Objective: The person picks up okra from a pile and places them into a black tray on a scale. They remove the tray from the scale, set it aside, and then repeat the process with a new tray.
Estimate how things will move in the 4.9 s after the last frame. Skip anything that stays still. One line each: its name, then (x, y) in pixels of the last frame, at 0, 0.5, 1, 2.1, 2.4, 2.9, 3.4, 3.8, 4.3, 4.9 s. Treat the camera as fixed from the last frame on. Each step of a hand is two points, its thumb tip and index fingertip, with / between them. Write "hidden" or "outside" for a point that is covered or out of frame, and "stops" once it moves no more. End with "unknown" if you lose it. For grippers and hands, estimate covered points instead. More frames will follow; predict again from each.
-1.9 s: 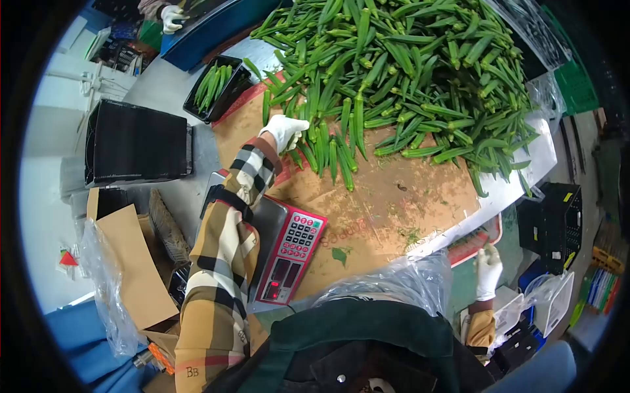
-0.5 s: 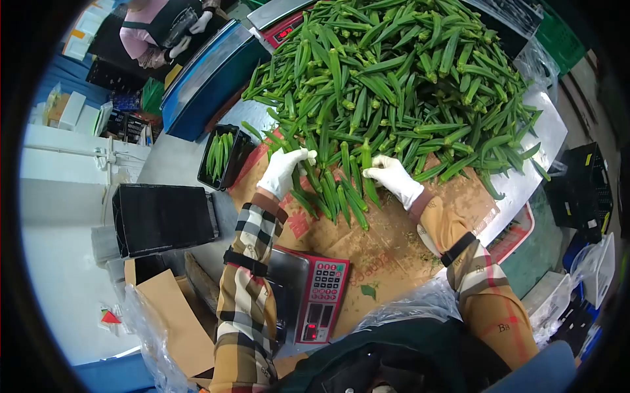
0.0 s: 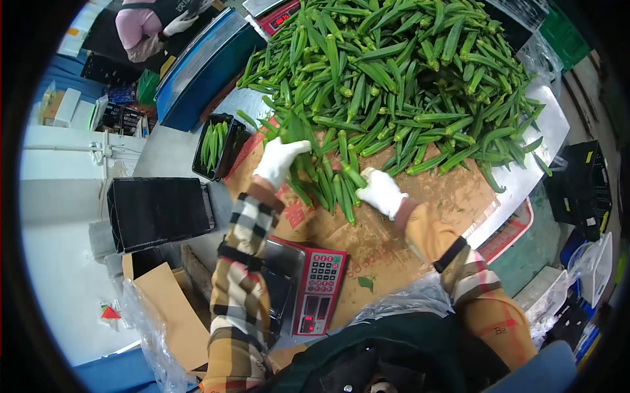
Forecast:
bunch of okra: (294, 138) (297, 161) (289, 178) (297, 176) (343, 206) (304, 256) (263, 292) stops
green okra pod: hidden hidden hidden hidden hidden hidden (316, 281) (351, 294) (303, 316) (296, 286)
left hand: (309, 144)/(309, 144) (303, 166)/(294, 159) (298, 191)/(295, 193) (301, 180)/(289, 170) (336, 209)/(341, 195) (247, 266)/(275, 257) (197, 299)/(221, 286) (186, 345)/(200, 326) (199, 372)/(207, 353) (208, 365)/(215, 347)
right hand: (357, 191)/(361, 179) (355, 207)/(360, 182) (359, 177)/(369, 162) (346, 208)/(348, 193) (353, 214)/(345, 207) (299, 278)/(290, 274) (287, 295)/(282, 289) (352, 310)/(349, 299) (300, 333)/(284, 325) (300, 308)/(284, 297)

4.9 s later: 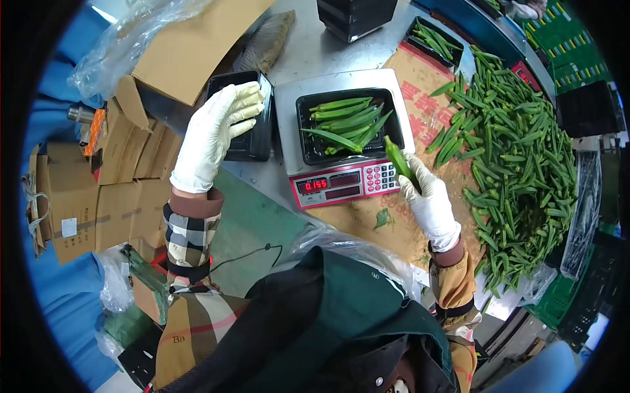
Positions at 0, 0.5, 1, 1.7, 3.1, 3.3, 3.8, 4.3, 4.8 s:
black plastic tray: (349, 126) (349, 126) (349, 126) (413, 78) (440, 40) stops
black plastic tray: (239, 116) (239, 116) (239, 116) (239, 116) (245, 119) (241, 114) (355, 118) (346, 119) (346, 119)
bunch of okra: (348, 125) (348, 125) (348, 125) (412, 76) (441, 38) stops
green okra pod: (400, 162) (348, 108) (348, 108) (429, 65) hidden hidden hidden hidden hidden
left hand: (227, 86)/(254, 86) (235, 89)/(256, 91) (266, 101)/(277, 107) (379, 76)/(378, 79) (252, 121)/(247, 120) (237, 113)/(241, 113) (363, 148)/(363, 137) (456, 157)/(450, 133) (448, 167)/(456, 130)
right hand: (402, 180)/(403, 157) (395, 154)/(397, 128) (415, 224)/(415, 215) (420, 228)/(421, 219) (413, 236)/(415, 228) (414, 241)/(417, 232) (433, 230)/(435, 223) (475, 160)/(473, 165) (480, 164)/(481, 170)

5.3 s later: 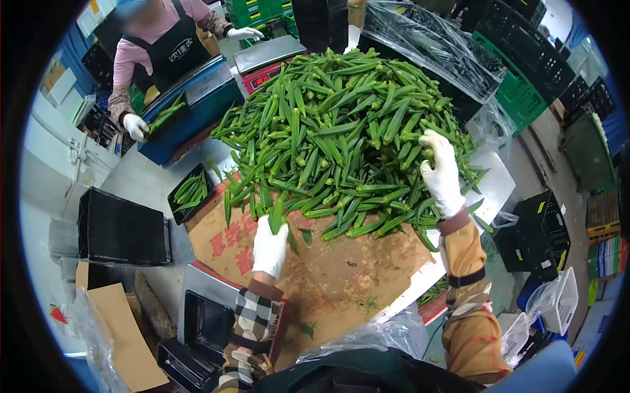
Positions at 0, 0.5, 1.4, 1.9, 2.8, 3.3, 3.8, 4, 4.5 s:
bunch of okra: (278, 216) (301, 159) (294, 245) (310, 270) (322, 292) (318, 292) (309, 293) (308, 294) (331, 305)
left hand: (284, 226)/(275, 219) (314, 169)/(298, 155) (315, 258)/(304, 227) (322, 281)/(323, 263) (332, 292)/(339, 279) (326, 294)/(331, 281) (316, 294)/(322, 282) (317, 296)/(323, 284) (321, 302)/(324, 288)
right hand: (431, 162)/(425, 140) (403, 143)/(395, 132) (353, 248)/(348, 237) (341, 254)/(327, 257) (377, 276)/(370, 270) (456, 279)/(453, 270) (393, 213)/(408, 209) (396, 219)/(408, 213) (346, 292)/(338, 287)

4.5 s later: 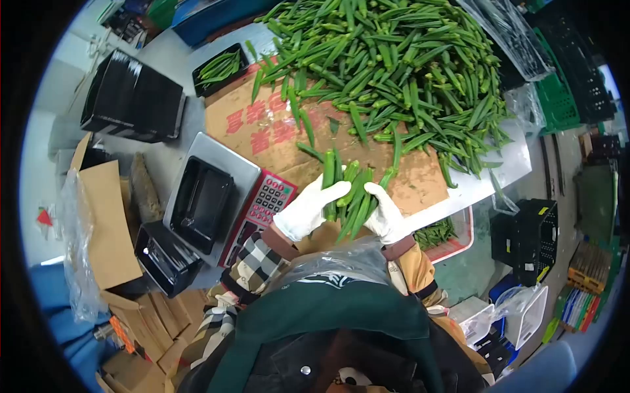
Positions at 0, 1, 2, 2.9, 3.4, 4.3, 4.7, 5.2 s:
black plastic tray: (202, 203) (202, 203) (202, 203) (217, 187) (219, 186) (220, 70) stops
black plastic tray: (165, 258) (165, 258) (165, 258) (165, 258) (165, 258) (165, 258) (164, 258) (124, 239)
bunch of okra: (348, 196) (187, 211) (187, 211) (216, 188) (217, 185) (220, 70) stops
green okra pod: (310, 151) (310, 151) (310, 151) (253, 162) hidden hidden hidden hidden
left hand: (344, 183)/(348, 173) (127, 209)/(147, 197) (202, 211)/(185, 192) (192, 217)/(182, 209) (197, 215)/(204, 224) (150, 114)/(157, 109) (169, 250)/(165, 251) (138, 257)/(134, 253)
right hand: (366, 187)/(358, 181) (274, 191)/(264, 195) (325, 186)/(326, 182) (273, 181)/(271, 176) (307, 198)/(303, 193) (322, 204)/(320, 201) (311, 216)/(308, 210) (352, 192)/(351, 186)

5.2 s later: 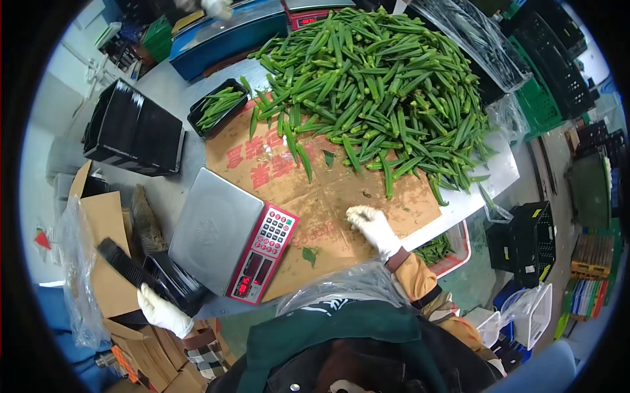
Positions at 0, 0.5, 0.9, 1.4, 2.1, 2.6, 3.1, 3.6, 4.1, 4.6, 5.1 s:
black plastic tray: (130, 268) (207, 229) stops
bunch of okra: hidden hidden (375, 131) (369, 164) (361, 198) (361, 198) (349, 199) (338, 180) (361, 206) (326, 177) (351, 195)
left hand: (146, 286)/(141, 283) (281, 178)/(274, 157) (366, 119)/(352, 101) (354, 178)/(354, 153) (326, 209)/(332, 196) (300, 185)/(294, 179) (307, 196)/(308, 185) (342, 192)/(340, 182) (360, 214)/(350, 196) (337, 186)/(331, 178) (359, 197)/(355, 183)
right hand: (350, 218)/(349, 214) (404, 133)/(415, 121) (387, 134)/(403, 109) (377, 184)/(381, 154) (395, 216)/(404, 195) (380, 194)/(392, 177) (353, 186)/(362, 174) (402, 200)/(404, 196) (360, 224)/(374, 210) (413, 205)/(422, 193) (422, 203)/(433, 196)

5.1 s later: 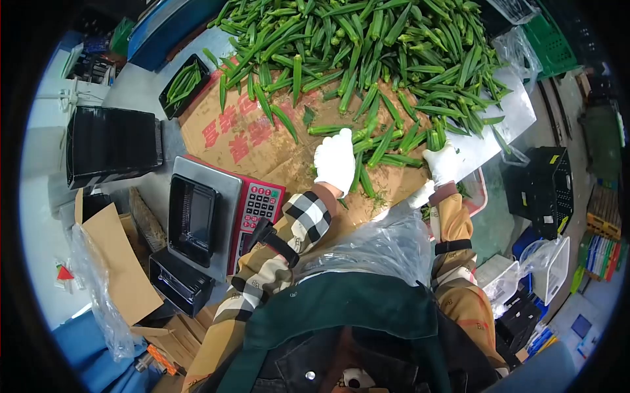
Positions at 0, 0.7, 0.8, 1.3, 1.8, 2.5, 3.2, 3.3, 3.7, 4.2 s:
black plastic tray: (194, 220) (194, 220) (194, 220) (194, 220) (194, 220) (190, 220) (201, 207) (211, 200) (173, 124) (159, 105)
bunch of okra: (340, 152) (360, 174) (353, 181) (190, 218) (184, 223) (185, 227) (197, 211) (205, 205) (168, 125) (157, 105)
green okra pod: hidden hidden hidden (330, 164) (330, 164) (330, 164) (286, 151) (236, 181) hidden hidden
left hand: (349, 154)/(342, 138) (357, 168)/(360, 158) (351, 176)/(354, 162) (155, 211)/(172, 194) (134, 254)/(140, 243) (184, 250)/(179, 244) (198, 237)/(200, 232) (197, 230)/(199, 225) (163, 149)/(169, 147) (136, 160)/(134, 152)
right hand: (427, 152)/(440, 143) (369, 181)/(368, 163) (352, 183)/(354, 160) (178, 227)/(194, 196) (353, 193)/(346, 190) (347, 197)/(348, 190) (295, 172)/(299, 167) (250, 195)/(248, 172) (303, 187)/(302, 171) (353, 194)/(353, 182)

